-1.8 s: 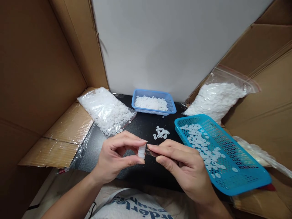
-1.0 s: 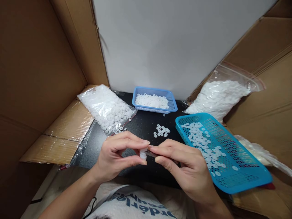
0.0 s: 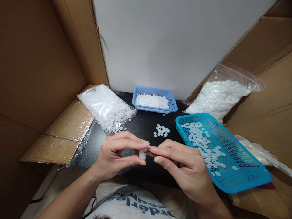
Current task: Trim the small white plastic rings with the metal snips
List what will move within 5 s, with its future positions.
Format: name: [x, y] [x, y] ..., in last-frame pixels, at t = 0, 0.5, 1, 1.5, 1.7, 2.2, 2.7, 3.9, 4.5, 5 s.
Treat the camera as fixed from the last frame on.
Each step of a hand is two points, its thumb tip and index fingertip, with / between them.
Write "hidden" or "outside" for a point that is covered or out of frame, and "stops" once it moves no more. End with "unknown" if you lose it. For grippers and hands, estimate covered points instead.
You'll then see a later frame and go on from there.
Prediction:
metal snips: [153, 155] [153, 154] [163, 148] [164, 165] [173, 151] [159, 141] [165, 148] [146, 150] [158, 149] [168, 147]
stack of white plastic rings: [142, 154] [142, 153] [141, 149] [141, 147] [140, 145] [144, 143] [144, 147] [140, 141] [139, 143] [141, 147]
left hand: [148, 166]/[151, 146] [149, 165]/[151, 145] [147, 161]/[144, 141] [146, 154]/[144, 138] [146, 156]/[143, 137] [142, 144]/[147, 141] [148, 145]/[146, 126] [144, 149]/[136, 142] [144, 150]/[138, 142] [147, 160]/[135, 130]
right hand: [154, 155]/[145, 149] [154, 154]/[145, 149] [162, 151]/[153, 142] [149, 153]/[140, 147] [158, 142]/[158, 149] [138, 141]/[139, 137] [144, 147]/[141, 145] [152, 149]/[146, 135] [152, 149]/[140, 135] [160, 143]/[151, 131]

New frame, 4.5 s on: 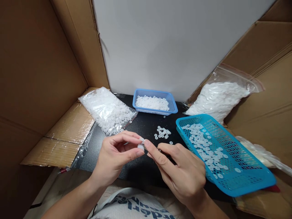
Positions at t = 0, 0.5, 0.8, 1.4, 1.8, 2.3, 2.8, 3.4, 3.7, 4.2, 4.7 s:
metal snips: [159, 150] [169, 148] [175, 147] [162, 145] [163, 144] [167, 162] [164, 161] [170, 155] [158, 146] [154, 138] [154, 141]
stack of white plastic rings: [141, 145] [142, 149] [145, 152] [146, 149] [142, 150] [145, 153] [148, 157] [146, 152] [148, 147] [149, 145] [148, 147]
left hand: [145, 152]/[140, 144] [149, 162]/[137, 131] [151, 167]/[137, 135] [149, 159]/[147, 142] [149, 164]/[137, 132] [149, 168]/[140, 129] [154, 175]/[149, 128] [151, 169]/[138, 124] [153, 157]/[143, 128] [153, 155]/[141, 124] [152, 157]/[134, 127]
right hand: [154, 150]/[141, 137] [162, 145]/[152, 133] [160, 144]/[156, 150] [144, 151]/[146, 148] [146, 145]/[146, 144] [150, 158]/[149, 162] [157, 165]/[156, 166] [152, 149]/[158, 153] [145, 153]/[143, 141] [147, 136]/[139, 143] [149, 135]/[137, 148]

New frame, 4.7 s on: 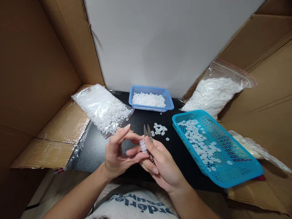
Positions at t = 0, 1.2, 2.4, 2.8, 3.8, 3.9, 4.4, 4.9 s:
metal snips: [149, 140] [155, 134] [167, 123] [164, 122] [163, 110] [160, 122] [165, 151] [166, 144]
stack of white plastic rings: [143, 146] [147, 141] [165, 124] [156, 128] [149, 126] [148, 126] [147, 146] [147, 144]
left hand: [148, 156]/[128, 126] [145, 144]/[144, 141] unknown
right hand: [144, 134]/[132, 147] [149, 133]/[142, 138] [166, 118]/[158, 126] [156, 124]/[151, 129] [150, 112]/[147, 111] [146, 121]/[145, 120] [142, 149]/[145, 143] [145, 146]/[145, 144]

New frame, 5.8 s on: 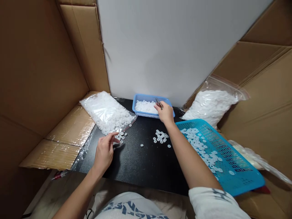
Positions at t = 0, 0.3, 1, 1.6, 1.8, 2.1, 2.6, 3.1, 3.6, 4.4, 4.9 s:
metal snips: [159, 105] [136, 124] [133, 139] [135, 139] [136, 138] [141, 132] [136, 139] [134, 139] [144, 130] [158, 148] [159, 152]
stack of white plastic rings: hidden hidden hidden hidden hidden hidden hidden hidden [138, 133] [144, 146] [145, 149]
left hand: [114, 137]/[120, 136] [118, 145]/[121, 142] [124, 146]/[127, 145] [121, 143]/[125, 142] [123, 143]/[126, 143] [126, 144]/[128, 146] [127, 145]/[130, 143] [129, 145]/[130, 146] [132, 143]/[131, 143] [146, 139]/[147, 136] [146, 140]/[147, 133]
right hand: [152, 103]/[154, 103] [134, 126]/[134, 123] [128, 141]/[130, 142] [133, 141]/[130, 142] [132, 139]/[130, 140] [133, 134]/[135, 134] [134, 140]/[131, 141] [127, 140]/[128, 139] [135, 134]/[138, 134] [140, 150]/[144, 145] [140, 154]/[144, 148]

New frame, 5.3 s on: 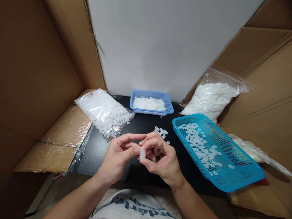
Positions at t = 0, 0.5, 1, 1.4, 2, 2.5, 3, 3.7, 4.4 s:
stack of white plastic rings: [143, 154] [145, 153] [144, 151] [143, 154] [141, 151] [140, 151] [141, 152] [142, 150] [139, 147]
left hand: [146, 147]/[145, 138] [142, 144]/[142, 135] [142, 150]/[146, 139] [144, 151]/[146, 139] [144, 147]/[142, 140] [139, 139]/[146, 136] [141, 144]/[141, 135] [142, 144]/[143, 139] [140, 143]/[143, 134]
right hand: [137, 157]/[140, 152] [140, 157]/[142, 149] [141, 156]/[140, 148] [137, 160]/[139, 151] [139, 152]/[137, 146] [139, 153]/[139, 148] [138, 154]/[139, 149] [137, 153]/[139, 148] [138, 149]/[139, 146]

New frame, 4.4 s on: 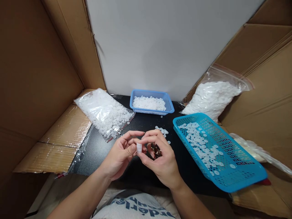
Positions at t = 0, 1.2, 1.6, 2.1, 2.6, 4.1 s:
metal snips: [155, 150] [156, 152] [156, 152] [156, 155] [159, 146] hidden
stack of white plastic rings: [139, 148] [139, 149] [140, 151] [141, 155] [137, 147] [136, 142]
left hand: [140, 143]/[143, 134] [139, 144]/[143, 135] [140, 144]/[144, 136] [139, 151]/[147, 151] [137, 147]/[133, 145] [139, 144]/[131, 145]
right hand: [138, 149]/[139, 146] [137, 153]/[138, 147] [137, 154]/[138, 148] [140, 158]/[134, 148] [159, 147]/[145, 130] [147, 150]/[138, 137]

